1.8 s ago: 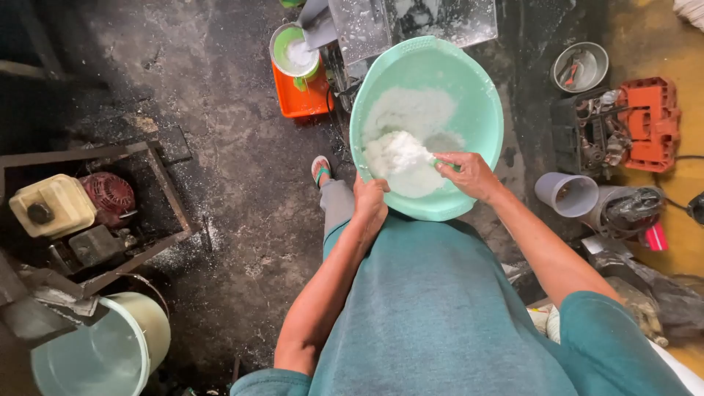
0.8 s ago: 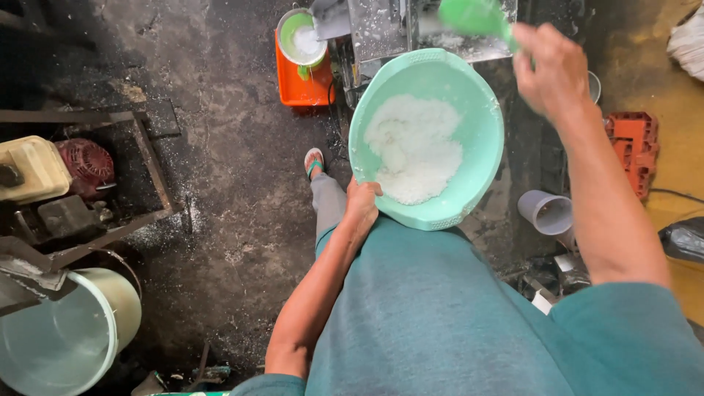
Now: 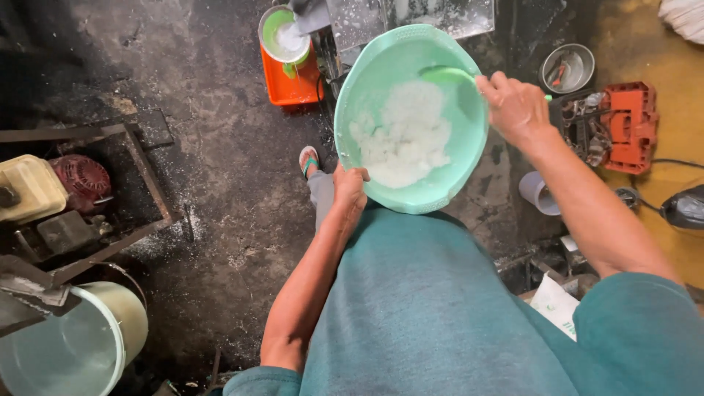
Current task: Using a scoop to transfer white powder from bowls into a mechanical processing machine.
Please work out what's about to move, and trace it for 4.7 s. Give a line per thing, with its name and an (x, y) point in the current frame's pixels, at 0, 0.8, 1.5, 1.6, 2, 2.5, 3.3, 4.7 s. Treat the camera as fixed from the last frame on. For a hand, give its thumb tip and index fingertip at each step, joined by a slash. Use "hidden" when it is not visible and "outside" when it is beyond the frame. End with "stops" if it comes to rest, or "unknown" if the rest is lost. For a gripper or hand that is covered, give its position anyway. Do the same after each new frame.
mint green plastic basin: (411, 119) (417, 116) (407, 124) (408, 124) (406, 123) (411, 120) (420, 114) (250, 13)
green plastic scoop: (456, 77) (410, 155) (448, 118) (458, 92) outside (450, 54) (414, 157) outside
left hand: (370, 181)/(349, 150) (381, 181)/(356, 144) (373, 190)/(351, 157) (370, 190)/(348, 159) (371, 186)/(353, 158) (378, 183)/(353, 154) (383, 183)/(361, 147) (220, 104)/(200, 73)
right hand: (489, 111)/(475, 99) (423, 165)/(416, 153) (468, 129)/(463, 115) (478, 108)/(475, 91) (472, 16)/outside (496, 80)/(482, 64) (427, 165)/(419, 155) (449, 35)/(443, 36)

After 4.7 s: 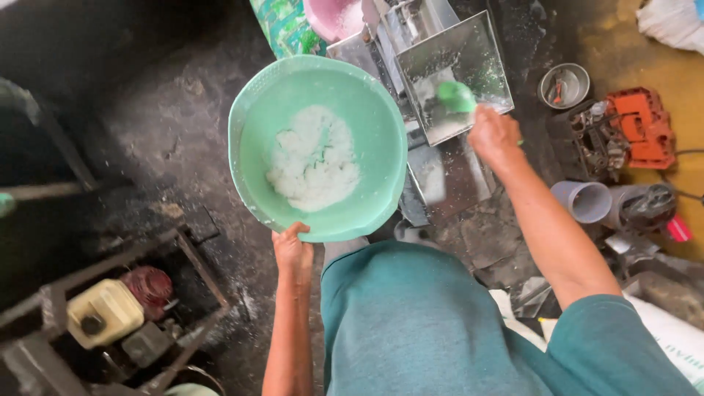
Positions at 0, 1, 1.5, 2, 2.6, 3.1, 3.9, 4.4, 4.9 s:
mint green plastic basin: (318, 148) (511, 14) (515, 18) (519, 31) (519, 34) (524, 30) (557, 32) (571, 23) (576, 18)
green plastic scoop: (461, 100) (462, 29) (528, 46) (547, 32) (573, 13) (574, 8) (479, 48) (543, 52) (494, 40)
left hand: (308, 228)/(283, 202) (421, 34)/outside (423, 13)/outside (430, 23)/outside (430, 22)/outside (429, 26)/outside (444, 32)/outside (443, 21)/outside (443, 17)/outside
right hand: (487, 128)/(479, 126) (522, 84)/(487, 36) (550, 76)/(545, 48) (571, 49)/outside (578, 71)/(591, 40) (583, 63)/(591, 21) (522, 85)/(507, 51) (559, 75)/(571, 41) (513, 80)/(517, 49)

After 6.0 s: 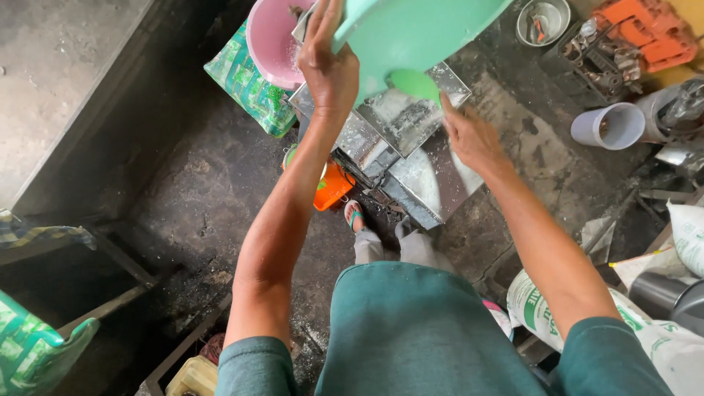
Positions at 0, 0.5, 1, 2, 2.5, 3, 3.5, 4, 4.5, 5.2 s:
mint green plastic basin: (418, 33) (398, 38) (404, 48) (252, 115) (231, 245) (247, 266) (259, 329) (246, 361) (209, 376) (184, 360)
green plastic scoop: (418, 86) (400, 65) (390, 71) (409, 81) (406, 96) (396, 88) (438, 320) (418, 395) (376, 340) (332, 360)
left hand: (342, 54)/outside (316, 45)/outside (321, 41)/(336, 26) (228, 186)/(216, 168) (252, 292)/(238, 305) (262, 303)/(257, 321) (277, 362)/(268, 368) (279, 390)/(271, 383) outside (202, 388)/(211, 390)
right hand: (445, 119)/(440, 89) (445, 103)/(430, 68) (429, 93)/(413, 69) (436, 100)/(432, 86) (429, 120)/(432, 119) (422, 130)/(421, 113) (444, 343)/(445, 332) outside (382, 362)/(386, 348) (341, 380)/(350, 372)

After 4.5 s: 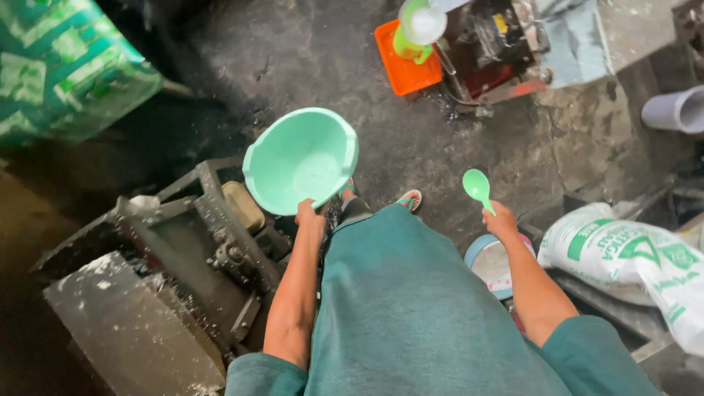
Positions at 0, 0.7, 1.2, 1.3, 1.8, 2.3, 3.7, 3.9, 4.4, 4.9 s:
mint green plastic basin: (300, 161) (271, 137) (246, 50) (246, 26) outside outside outside outside outside outside
green plastic scoop: (479, 188) (439, 189) (380, 37) outside outside (413, 63) (367, 84) (371, 102) (365, 67) (365, 81)
left hand: (316, 193)/(310, 210) (289, 171)/(287, 185) (257, 98)/(249, 115) (253, 77)/(244, 94) outside outside outside/(163, 18) (177, 14)/(172, 41) (194, 42)/(192, 60) (187, 32)/(185, 51)
right hand: (482, 209)/(484, 201) (449, 203)/(454, 204) (395, 50)/(401, 41) outside outside (389, 71)/(393, 92) (344, 96)/(339, 111) (350, 118)/(346, 131) (351, 87)/(354, 101) (355, 104)/(357, 116)

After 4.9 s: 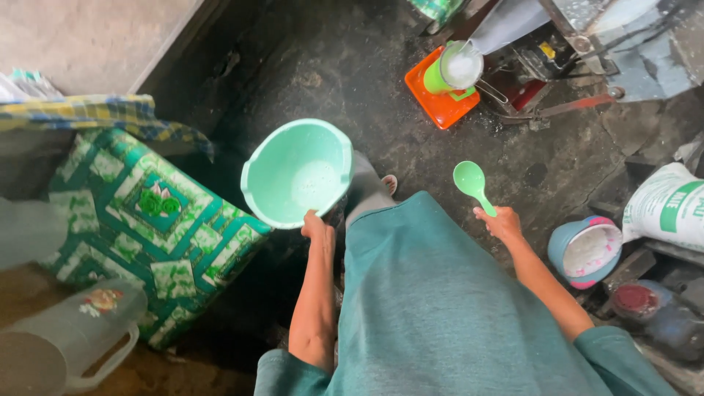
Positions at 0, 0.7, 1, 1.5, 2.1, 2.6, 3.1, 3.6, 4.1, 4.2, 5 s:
mint green plastic basin: (297, 174) (298, 175) (294, 176) (284, 172) (231, 78) outside outside outside outside outside outside
green plastic scoop: (472, 184) (470, 227) (473, 218) (497, 209) (461, 165) (433, 17) outside outside outside outside outside
left hand: (320, 207)/(314, 217) (313, 209)/(301, 223) (308, 211)/(296, 225) (301, 208)/(289, 224) (241, 129)/(237, 136) outside outside outside outside outside outside
right hand: (475, 211)/(479, 219) (461, 250)/(464, 259) (467, 241)/(468, 249) (489, 231)/(487, 244) (460, 186)/(458, 187) (430, 45)/(436, 44) outside outside outside outside outside/(378, 5)

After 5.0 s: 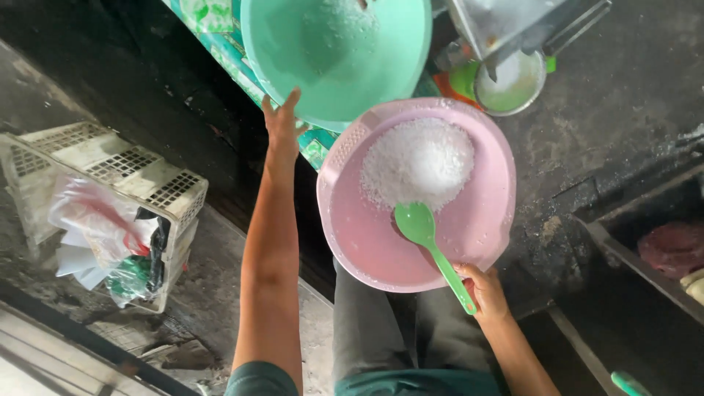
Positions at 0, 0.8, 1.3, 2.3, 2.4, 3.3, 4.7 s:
mint green plastic basin: (336, 46) (356, 79) stops
green plastic scoop: (427, 240) (659, 297) outside hidden hidden hidden hidden
pink plastic basin: (416, 195) (585, 244) outside hidden hidden hidden hidden
left hand: (298, 90)/(267, 98) (572, 309)/(563, 272) outside unknown
right hand: (456, 273)/(460, 259) (681, 345)/(658, 355) outside unknown

